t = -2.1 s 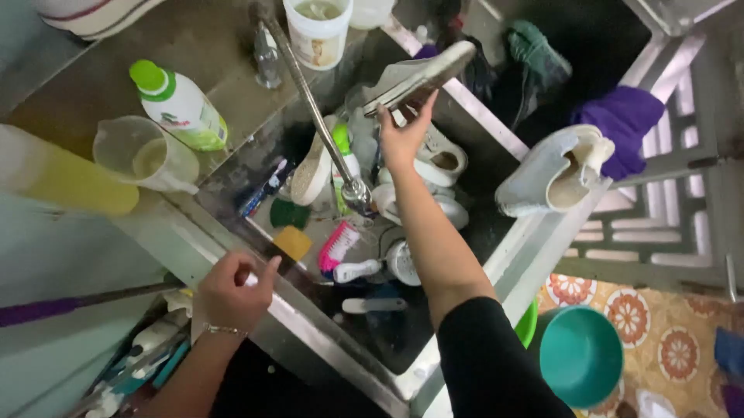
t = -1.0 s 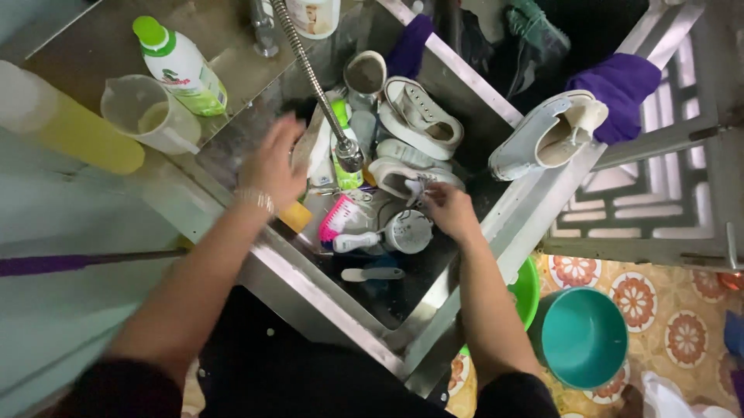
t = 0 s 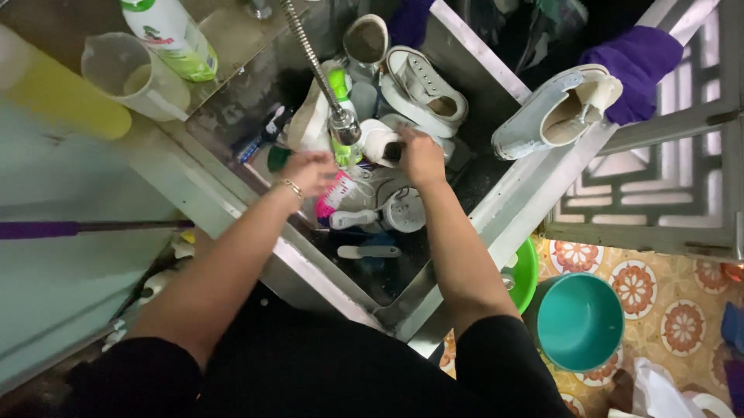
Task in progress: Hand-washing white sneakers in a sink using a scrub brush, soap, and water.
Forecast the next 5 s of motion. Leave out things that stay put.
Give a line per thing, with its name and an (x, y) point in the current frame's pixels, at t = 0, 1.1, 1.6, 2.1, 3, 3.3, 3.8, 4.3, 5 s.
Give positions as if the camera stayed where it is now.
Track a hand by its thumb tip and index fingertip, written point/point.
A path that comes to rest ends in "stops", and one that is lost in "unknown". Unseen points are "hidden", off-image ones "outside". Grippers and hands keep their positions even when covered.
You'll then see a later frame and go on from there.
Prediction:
white sneaker with tan tread: (393, 145) (347, 166) (345, 157) (356, 155) (352, 170) (356, 168) (358, 170) (311, 195) (232, 164)
left hand: (325, 152)/(328, 154) (323, 112)/(324, 112) unknown
right hand: (408, 150)/(398, 135) (344, 171)/(364, 150) (342, 161)/(359, 143) (357, 148)/(369, 146) (349, 168)/(368, 164) (352, 168)/(371, 164) (356, 173)/(365, 168) (346, 175)/(318, 176) (340, 206)/(337, 181)

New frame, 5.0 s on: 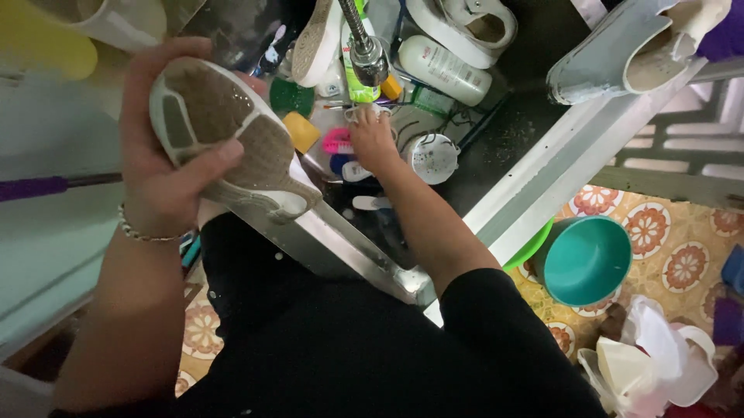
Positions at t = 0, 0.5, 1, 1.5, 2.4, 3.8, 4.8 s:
white sneaker with tan tread: (230, 139) (244, 181) (311, 224) (362, 214) (370, 207) (385, 198) (322, 220)
pink scrub brush: (341, 142) (424, 153) (423, 227) outside hidden hidden hidden
left hand: (240, 143)/(193, 55) (262, 177)/(237, 139) (254, 184)/(368, 166) (351, 154)/(400, 147) (374, 160)/(404, 192) (369, 166)/(404, 189) (301, 141)/(348, 169)
right hand: (355, 155)/(351, 124) (424, 162)/(443, 132) (423, 174)/(427, 164) (425, 209)/(470, 171) (397, 249)/(426, 231) (404, 251)/(429, 240) (344, 213)/(385, 202)

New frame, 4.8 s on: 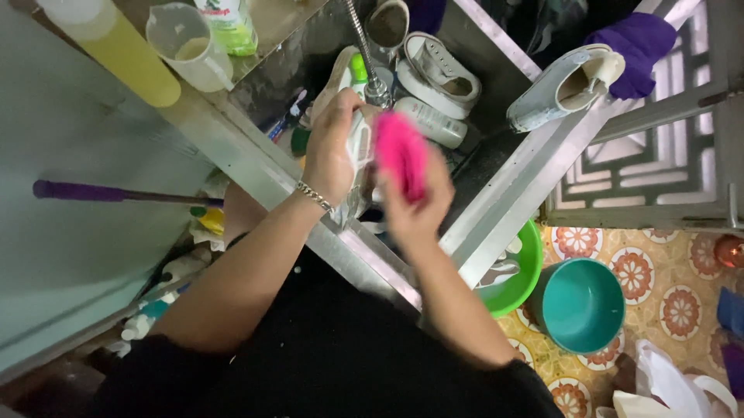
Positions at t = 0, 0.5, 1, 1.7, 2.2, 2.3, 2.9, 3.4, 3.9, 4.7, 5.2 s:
white sneaker with tan tread: (357, 160) (353, 155) (353, 157) (341, 163) (315, 166) (312, 174) (283, 213) (290, 222) (324, 235) (322, 240) (328, 235)
pink scrub brush: (401, 156) (399, 151) (387, 170) (373, 170) (371, 187) (413, 174) (431, 172) (445, 170) (380, 215) (378, 207) (388, 196)
left hand: (349, 99)/(374, 126) (326, 94)/(353, 119) (341, 91)/(359, 116) (359, 103)/(344, 112) (317, 126)/(302, 123) (307, 144)/(291, 134) (255, 196)/(235, 184) (271, 233)/(251, 225) (319, 244)/(306, 212) (325, 252)/(313, 221) (323, 252)/(312, 222)
right hand: (366, 174)/(397, 159) (370, 167)/(389, 150) (369, 184)/(386, 170) (346, 191)/(369, 175) (361, 200)/(379, 185) (398, 186)/(417, 174) (419, 190)/(422, 188) (435, 184)/(456, 170) (365, 225)/(380, 214) (362, 225)/(373, 220) (375, 209)/(386, 213)

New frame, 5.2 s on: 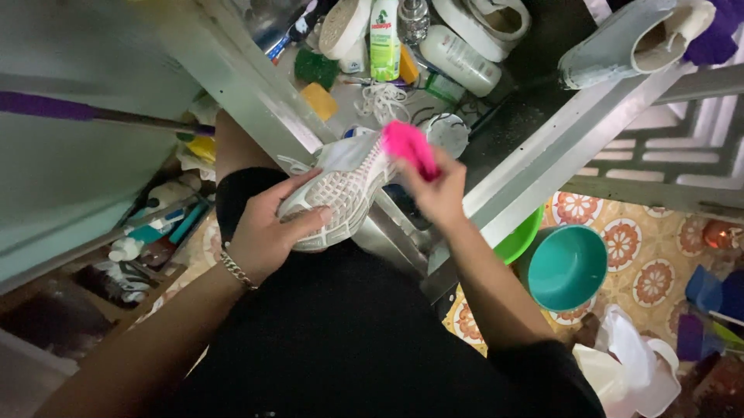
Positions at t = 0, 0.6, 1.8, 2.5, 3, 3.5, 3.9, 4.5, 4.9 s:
white sneaker with tan tread: (337, 189) (336, 190) (350, 162) (357, 176) (356, 176) (356, 167) (338, 183) (328, 163) (329, 156)
pink scrub brush: (409, 150) (397, 164) (369, 196) (404, 168) (397, 176) (367, 206) (405, 149) (444, 135) (457, 133)
left hand: (330, 210)/(318, 171) (326, 211)/(315, 174) (347, 206)/(327, 162) (351, 226)/(337, 162) (350, 228)/(342, 159) (334, 225)/(329, 164) (315, 230)/(313, 171) (301, 227)/(296, 187) (300, 222)/(311, 200)
right hand: (392, 163)/(404, 169) (378, 178)/(393, 175) (363, 205)/(374, 197) (379, 190)/(390, 188) (380, 192)/(396, 189) (361, 209)/(374, 195) (387, 162)/(400, 160) (443, 147)/(457, 139) (446, 151)/(462, 132)

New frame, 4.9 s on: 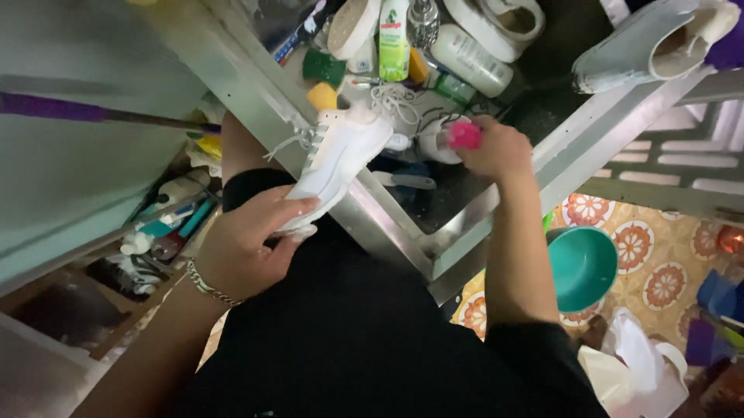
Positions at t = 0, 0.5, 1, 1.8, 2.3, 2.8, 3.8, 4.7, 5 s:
white sneaker with tan tread: (335, 163) (345, 168) (351, 171) (369, 168) (379, 165) (382, 160) (382, 172) stops
pink scrub brush: (465, 136) (393, 173) (425, 147) (413, 196) (421, 201) (416, 209) (394, 233) (379, 239) (381, 236)
left hand: (305, 228)/(316, 207) (344, 230)/(341, 204) (334, 211)/(337, 216) (362, 207)/(344, 185) (378, 209)/(362, 173) (382, 207)/(366, 175) (375, 214)/(352, 194) (362, 210)/(342, 185) (355, 214)/(339, 189)
right hand: (454, 155)/(471, 135) (381, 188)/(394, 175) (401, 157)/(413, 156) (395, 220)/(410, 214) (400, 224)/(415, 222) (402, 230)/(416, 217) (385, 250)/(393, 218) (375, 248)/(384, 218) (378, 248)/(388, 219)

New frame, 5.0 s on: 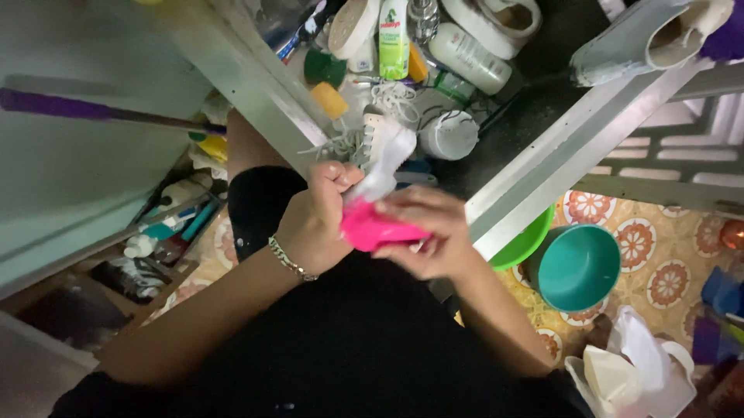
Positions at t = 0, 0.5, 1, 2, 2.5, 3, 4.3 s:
white sneaker with tan tread: (378, 163) (364, 169) (339, 160) (308, 156) (337, 165) (332, 162) (342, 165)
pink scrub brush: (382, 228) (408, 184) (410, 172) (479, 137) (466, 175) (448, 183) (425, 205)
left hand: (357, 206)/(341, 181) (354, 205)/(331, 186) (320, 203)/(330, 181) (362, 188)/(392, 124) (388, 185)/(425, 119) (387, 191)/(422, 121) (384, 180)/(429, 128)
right hand: (380, 239)/(389, 211) (395, 208)/(405, 195) (398, 178)/(412, 175) (464, 152)/(484, 123) (436, 187)/(453, 184) (431, 191)/(446, 188) (410, 211)/(426, 203)

